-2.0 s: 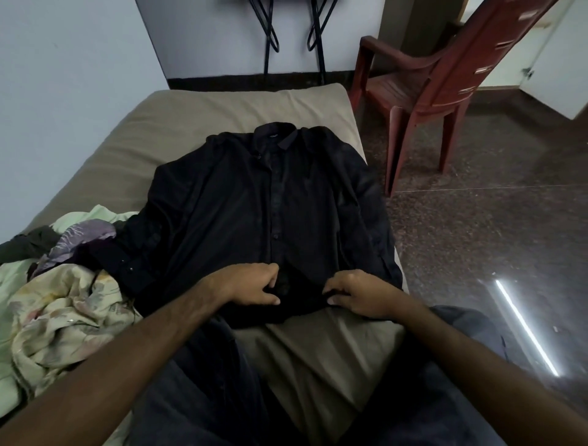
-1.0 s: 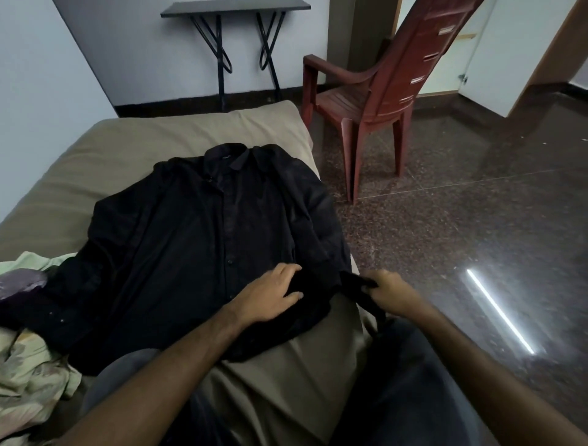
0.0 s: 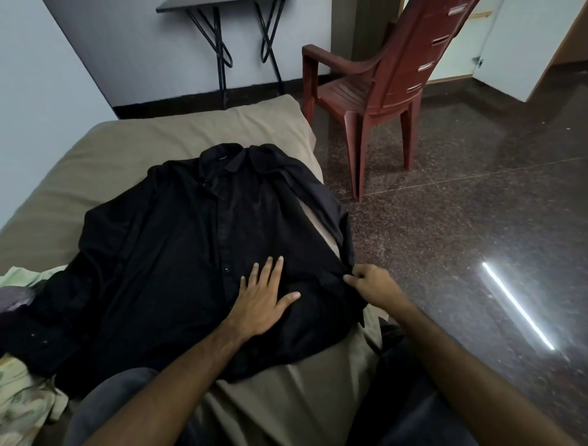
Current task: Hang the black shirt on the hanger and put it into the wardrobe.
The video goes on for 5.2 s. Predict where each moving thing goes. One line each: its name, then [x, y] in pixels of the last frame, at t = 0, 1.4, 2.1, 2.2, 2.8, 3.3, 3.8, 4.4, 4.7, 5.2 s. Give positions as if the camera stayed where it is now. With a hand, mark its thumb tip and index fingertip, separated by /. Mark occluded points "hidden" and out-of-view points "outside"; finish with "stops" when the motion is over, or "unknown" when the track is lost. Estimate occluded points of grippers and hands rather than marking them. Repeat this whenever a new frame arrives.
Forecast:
black button-up shirt: [211, 262] [236, 149] [245, 174] [247, 175] [211, 224] outside stops
blue plastic hanger: hidden hidden hidden hidden hidden outside outside hidden hidden [16, 338]
left hand: [297, 294]/[280, 259] [258, 176]/[250, 163] [288, 181]/[280, 166] [286, 181]/[277, 167] [245, 218]/[250, 231] [75, 335]/[84, 318] outside unknown
right hand: [344, 277]/[358, 287] [307, 140]/[315, 147] [352, 190]/[358, 187] [364, 188]/[366, 185] [267, 249]/[276, 230] [209, 298]/[205, 279] outside outside outside [81, 264]/[63, 287]

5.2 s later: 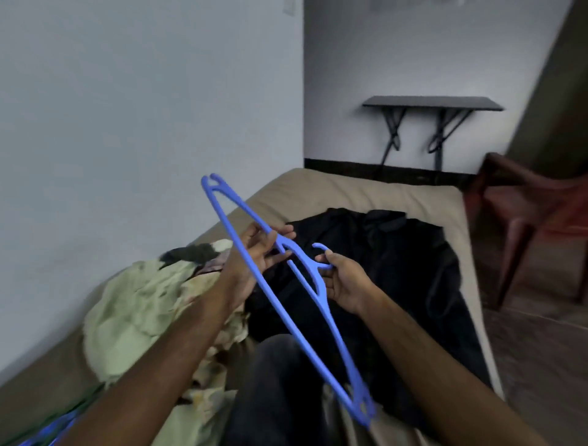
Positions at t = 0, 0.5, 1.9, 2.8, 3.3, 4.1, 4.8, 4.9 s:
black button-up shirt: [377, 294] [377, 294] [376, 261] [375, 246] [374, 263] [366, 247] [376, 225] [375, 235]
blue plastic hanger: [299, 276] [407, 216] [394, 197] [392, 198] [397, 199] [393, 216] stops
left hand: [281, 234]/[279, 233] [347, 242]/[353, 240] [399, 221]/[389, 220] [369, 207]/[364, 207] [357, 219]/[358, 218] [340, 206]/[342, 203] [372, 198]/[372, 193] [373, 209]/[369, 203]
right hand: [327, 253]/[318, 261] [444, 222]/[441, 217] [419, 185]/[412, 185] [412, 180]/[406, 183] [414, 177]/[408, 178] [406, 198]/[397, 194] [398, 199]/[397, 203] [398, 196]/[398, 198]

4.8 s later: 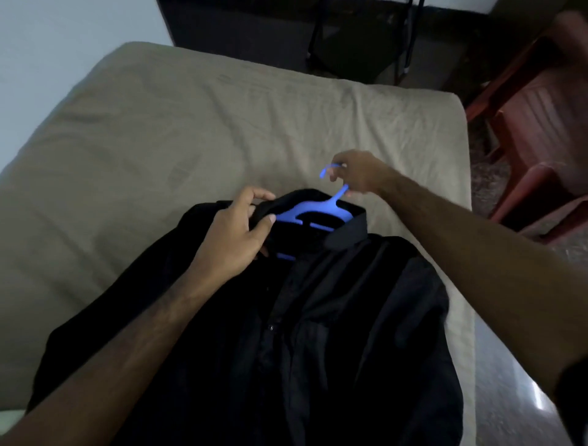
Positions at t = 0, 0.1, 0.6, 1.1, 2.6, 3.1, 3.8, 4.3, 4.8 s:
black button-up shirt: [276, 340] [279, 338] [272, 341] [269, 357] [271, 359] [275, 355] [274, 355] [274, 353] [273, 350]
blue plastic hanger: [317, 213] [318, 200] stops
left hand: [272, 215]/[272, 197] [277, 232]/[271, 205] [259, 272]/[275, 254] [282, 290]/[275, 272] [287, 283]/[289, 281] [289, 284]/[286, 282] [290, 281]/[285, 271] [280, 268]/[293, 250] [289, 256]/[297, 238]
right hand: [338, 170]/[337, 179] [337, 159]/[339, 162] [308, 287]/[302, 280] [284, 283]/[314, 275] [291, 290]/[294, 291] [292, 291]/[297, 294] [295, 288]/[298, 288] [299, 266]/[307, 266] [296, 265]/[304, 262]

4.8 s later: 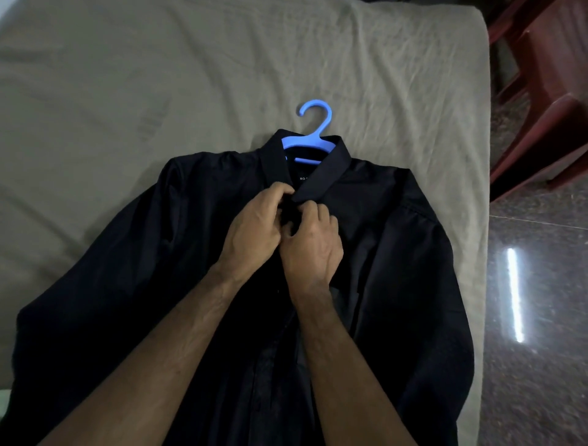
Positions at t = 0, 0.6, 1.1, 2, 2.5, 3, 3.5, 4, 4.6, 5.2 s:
left hand: [283, 211]/[291, 190] [290, 215]/[296, 194] [289, 212]/[289, 205] [286, 200]/[286, 204] [286, 200]/[286, 203] [285, 204]/[287, 204] [284, 216]/[286, 208] [287, 207]/[285, 204] [291, 207]/[283, 205] [304, 218]/[289, 202]
right hand: [292, 222]/[300, 217] [318, 216]/[322, 225] [311, 224]/[318, 222] [314, 216]/[315, 227] [291, 208]/[299, 216] [297, 222]/[294, 215] [287, 207]/[290, 219] [294, 210]/[293, 215] [355, 214]/[343, 215] [339, 178]/[351, 168]

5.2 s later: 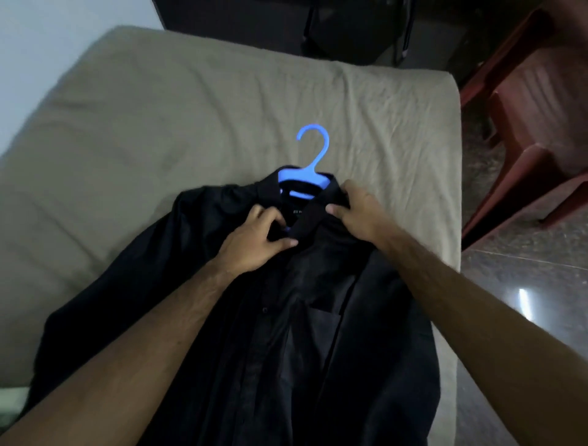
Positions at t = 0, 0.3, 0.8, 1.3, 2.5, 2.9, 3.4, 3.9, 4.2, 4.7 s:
black button-up shirt: [262, 322] [330, 384] hidden hidden hidden hidden hidden hidden hidden hidden
blue plastic hanger: [303, 179] [344, 154] hidden hidden hidden hidden hidden hidden hidden hidden
left hand: [296, 241]/[283, 227] [261, 206]/[256, 180] unknown
right hand: [328, 207]/[339, 199] [382, 204]/[395, 194] unknown

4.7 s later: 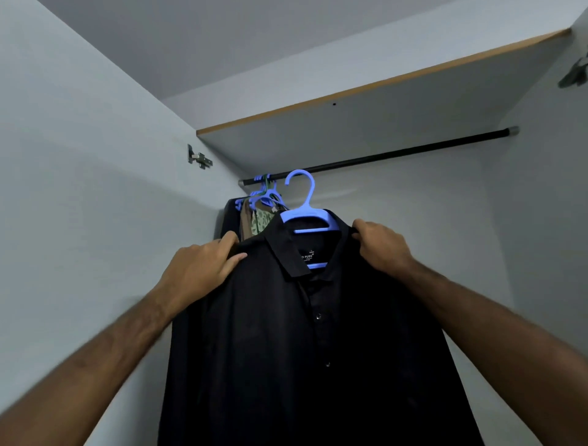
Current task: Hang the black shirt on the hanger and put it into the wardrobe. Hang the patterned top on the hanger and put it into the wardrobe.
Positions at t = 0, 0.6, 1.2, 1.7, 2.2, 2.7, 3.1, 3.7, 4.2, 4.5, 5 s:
black button-up shirt: [317, 345] [313, 274] [296, 252] [289, 247] [293, 251] [309, 281] [309, 281] [309, 281] hidden hidden hidden
blue plastic hanger: [307, 217] [307, 211] [298, 201] [291, 195] [294, 198] [290, 197] [290, 197] hidden hidden hidden hidden
left hand: [245, 257]/[228, 253] [273, 218]/[264, 215] [277, 196]/[268, 190] [272, 190]/[264, 186] [270, 205]/[264, 195] [260, 299]/[247, 288] [254, 365]/[243, 346] outside unknown
right hand: [356, 233]/[360, 235] [330, 226]/[329, 224] [299, 217]/[300, 215] [287, 211]/[288, 202] [285, 217]/[289, 204] [278, 290]/[278, 265] [295, 340]/[292, 313] outside unknown

